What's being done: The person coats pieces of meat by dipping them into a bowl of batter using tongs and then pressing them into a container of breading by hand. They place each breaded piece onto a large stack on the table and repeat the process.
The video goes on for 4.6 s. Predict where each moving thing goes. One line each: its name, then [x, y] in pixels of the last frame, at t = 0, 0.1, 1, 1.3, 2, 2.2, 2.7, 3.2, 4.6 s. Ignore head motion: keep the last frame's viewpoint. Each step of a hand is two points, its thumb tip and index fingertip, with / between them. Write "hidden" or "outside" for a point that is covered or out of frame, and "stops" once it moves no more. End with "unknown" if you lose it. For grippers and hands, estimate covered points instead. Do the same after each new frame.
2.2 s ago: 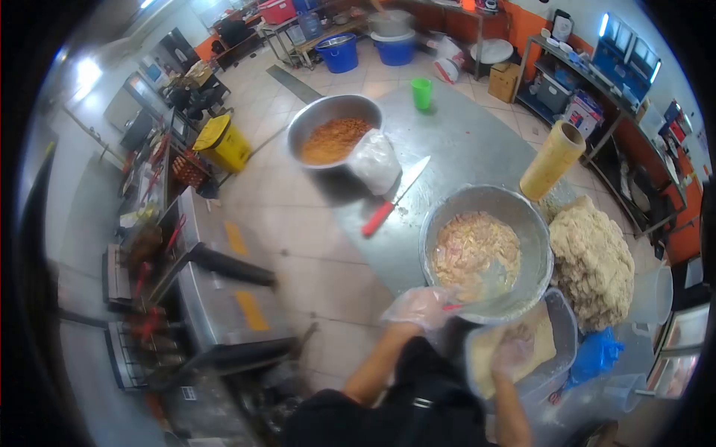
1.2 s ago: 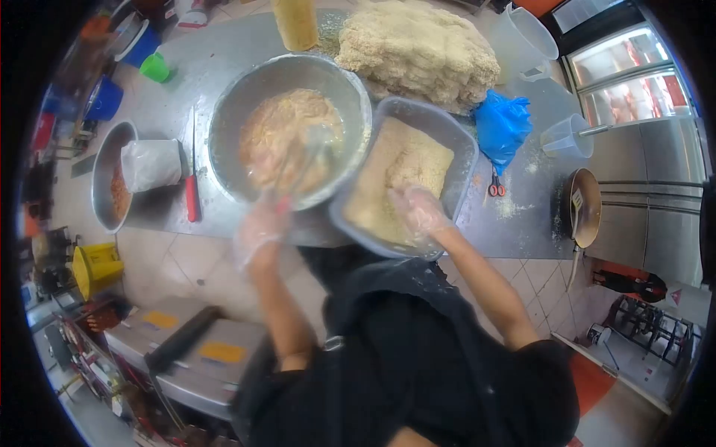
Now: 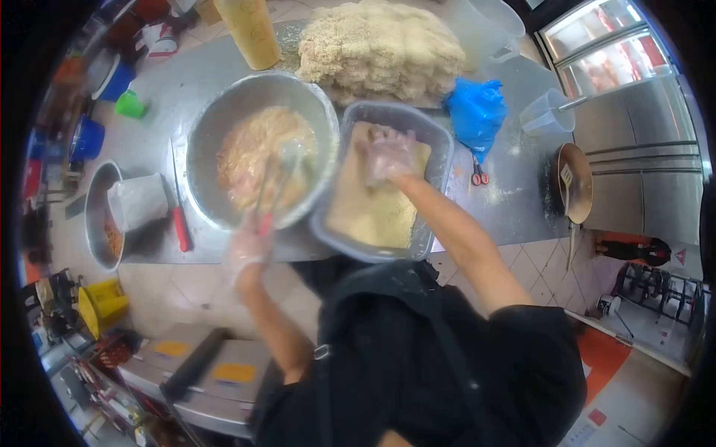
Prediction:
metal tongs with red handle: [272, 196] [270, 196] [272, 196] [267, 198] [269, 192] [267, 192] [273, 192] [243, 197] [329, 259]
piece of meat: [380, 142] [374, 150] [374, 106] outside [311, 18] hidden hidden hidden hidden
piece of meat: hidden hidden hidden hidden hidden hidden hidden [279, 184] [381, 205]
left hand: [272, 221]/[252, 210] [272, 221]/[252, 211] [268, 220]/[246, 207] [265, 214]/[254, 215] [260, 212]/[250, 211] [262, 209]/[250, 209] [265, 205]/[264, 214] [240, 207]/[235, 223] [305, 277]/[298, 285]
right hand: [361, 149]/[373, 133] [356, 157]/[365, 137] [376, 101]/[369, 77] outside [301, 5]/[300, 8] [308, 19]/[312, 20] [311, 12]/[315, 9] [396, 66]/[384, 51] [446, 148]/[432, 146]

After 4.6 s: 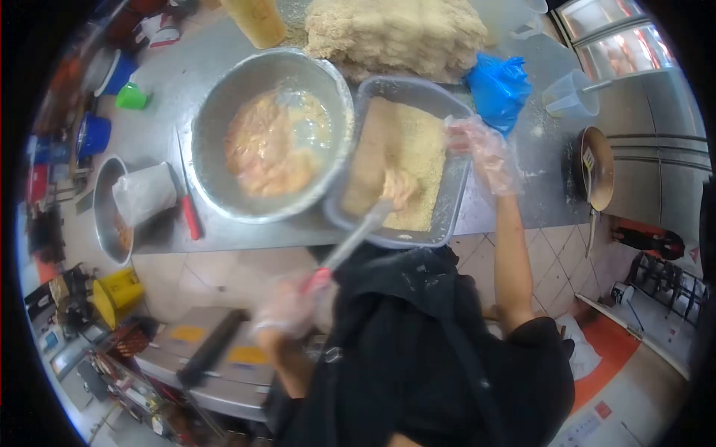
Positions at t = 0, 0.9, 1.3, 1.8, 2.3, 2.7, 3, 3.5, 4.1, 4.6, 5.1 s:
metal tongs with red handle: [345, 249] [298, 226] [290, 216] [291, 213] [289, 213] [289, 215] [290, 214] stops
piece of meat: [398, 188] [391, 208] [394, 200] [397, 191] [401, 181] [383, 164] [381, 157] [381, 157] [377, 143] [374, 134] [394, 169]
left hand: [320, 270]/[312, 276] [280, 262]/[280, 259] [276, 251]/[275, 253] [276, 247]/[274, 248] [279, 239]/[274, 243] stops
right hand: [468, 129]/[453, 125] [373, 147]/[373, 143] [378, 148]/[386, 140] [354, 175]/[364, 151] [400, 195]/[406, 169] [393, 180]/[396, 152] [399, 205]/[412, 194] [408, 165]/[385, 172] [367, 144]/[380, 128] [374, 134]/[384, 117] [390, 164]/[385, 144]

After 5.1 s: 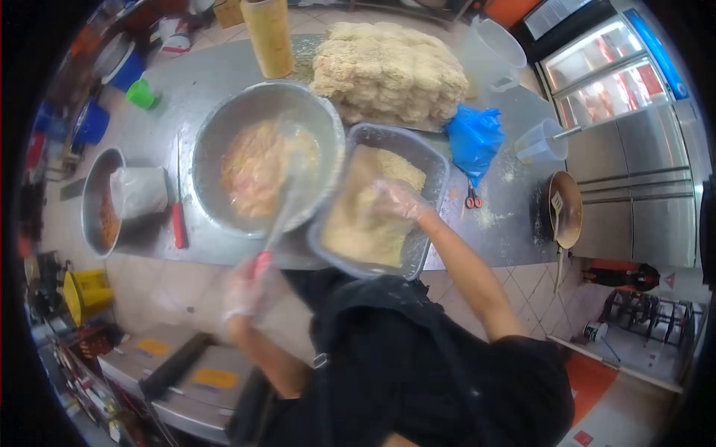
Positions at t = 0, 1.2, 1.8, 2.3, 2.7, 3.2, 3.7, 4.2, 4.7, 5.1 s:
metal tongs with red handle: [276, 229] [276, 218] [263, 211] [252, 167] [272, 166] [307, 229] [286, 232] [290, 241] [285, 240] [278, 241]
piece of meat: [375, 201] [448, 59] [442, 59] hidden hidden hidden hidden hidden hidden hidden
piece of meat: hidden hidden hidden hidden [310, 131] [372, 182] [376, 217] [380, 215] [383, 213] [386, 212]
left hand: [264, 255]/[257, 261] [264, 238]/[254, 246] [254, 236]/[247, 241] [256, 170]/[242, 187] [258, 188]/[256, 198] [270, 259]/[268, 265] [267, 267]/[259, 262] [270, 278]/[264, 270] [266, 276]/[260, 269] [261, 276]/[254, 270]
right hand: [371, 200]/[368, 181] [437, 57]/[440, 41] [436, 50]/[446, 47] [440, 33]/[443, 19] [458, 50]/[455, 37] [460, 67]/[455, 54] [373, 164]/[378, 171] [363, 181]/[361, 177] [353, 189]/[369, 178] [367, 215]/[373, 190]

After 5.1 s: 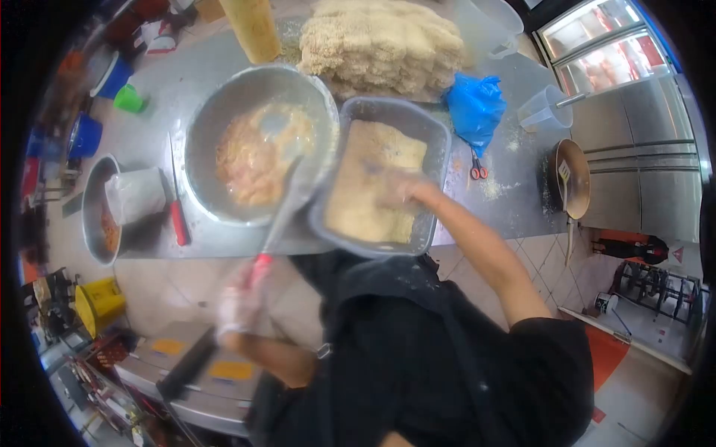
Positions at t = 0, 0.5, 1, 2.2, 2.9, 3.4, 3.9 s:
metal tongs with red handle: [277, 227] [272, 233] [271, 229] [269, 228] [270, 228] [259, 235] [260, 216]
piece of meat: [388, 188] [374, 171] [385, 167] [373, 166] [417, 74] [430, 24] [429, 30]
left hand: [262, 265]/[256, 259] [259, 268]/[252, 263] [256, 265]/[252, 263] [256, 267]/[252, 263] [256, 261]/[250, 263] [250, 265]/[246, 265] [249, 248]/[244, 250]
right hand: [369, 192]/[373, 166] [364, 184]/[376, 173] [358, 191]/[355, 192] [356, 160]/[364, 152] [406, 64]/[422, 61] [410, 4]/[427, 11] [411, 19]/[422, 15]

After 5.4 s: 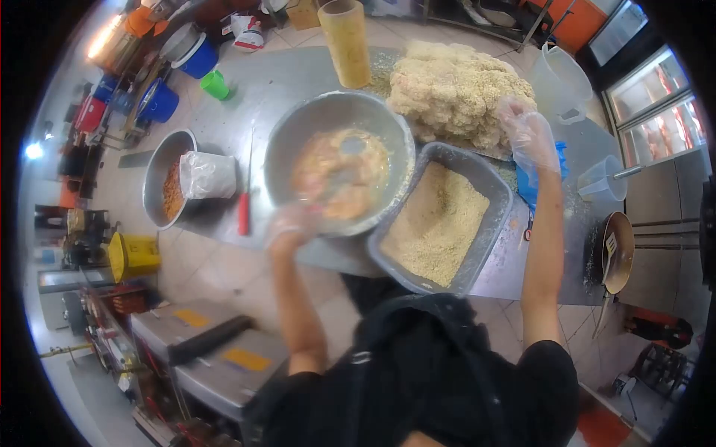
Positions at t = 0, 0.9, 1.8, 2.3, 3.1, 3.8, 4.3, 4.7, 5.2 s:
metal tongs with red handle: [323, 196] [343, 190] [329, 182] [316, 172] [344, 205] [366, 246] [340, 251] [338, 247] [328, 246]
piece of meat: hidden hidden hidden hidden [384, 181] [439, 250] [439, 250] [441, 248] [444, 245]
left hand: [321, 203]/[305, 215] [338, 196]/[324, 208] [325, 191]/[308, 201] [306, 186]/[293, 194] [323, 220]/[314, 232] [340, 262]/[325, 269] [311, 280]/[311, 283] [309, 277]/[312, 276] [305, 274]/[307, 278]
right hand: [502, 110]/[510, 103] [495, 126]/[499, 124] [497, 131]/[497, 131] [500, 137]/[498, 135] [500, 148]/[498, 144] [460, 191]/[462, 187] [417, 207]/[409, 214] [429, 213]/[430, 211] [407, 218]/[419, 209]

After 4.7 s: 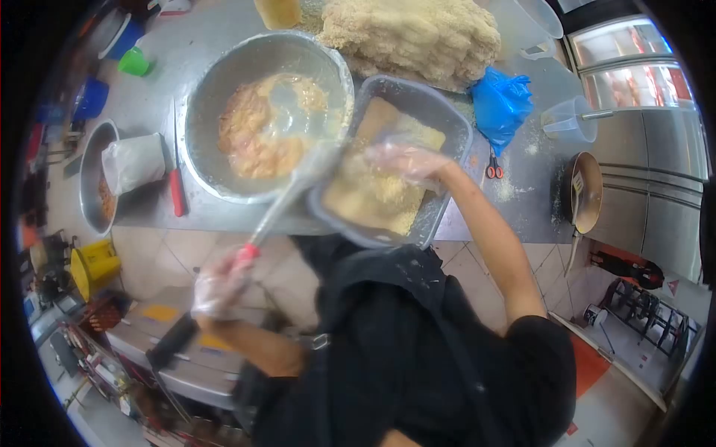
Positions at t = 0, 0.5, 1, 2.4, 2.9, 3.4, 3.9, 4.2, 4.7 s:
metal tongs with red handle: [275, 212] [264, 213] [265, 200] [272, 190] [273, 187] [273, 182] [271, 184] [272, 186] [242, 173]
piece of meat: [395, 193] [398, 190] [401, 186] [403, 147] [396, 154] [389, 161] outside hidden hidden
left hand: [249, 255]/[253, 251] [243, 252]/[248, 255] [248, 242]/[247, 239] [255, 228]/[251, 224] [254, 224]/[252, 225] [257, 222]/[253, 227] [259, 220]/[249, 219] [258, 217]/[255, 225] [242, 198]/[240, 204]
right hand: [377, 155]/[377, 153] [352, 164]/[365, 152] [391, 182]/[400, 167] [405, 163]/[410, 156] [365, 134]/[385, 112] [384, 169]/[388, 146] outside [404, 29]/[412, 4] [419, 2]/outside

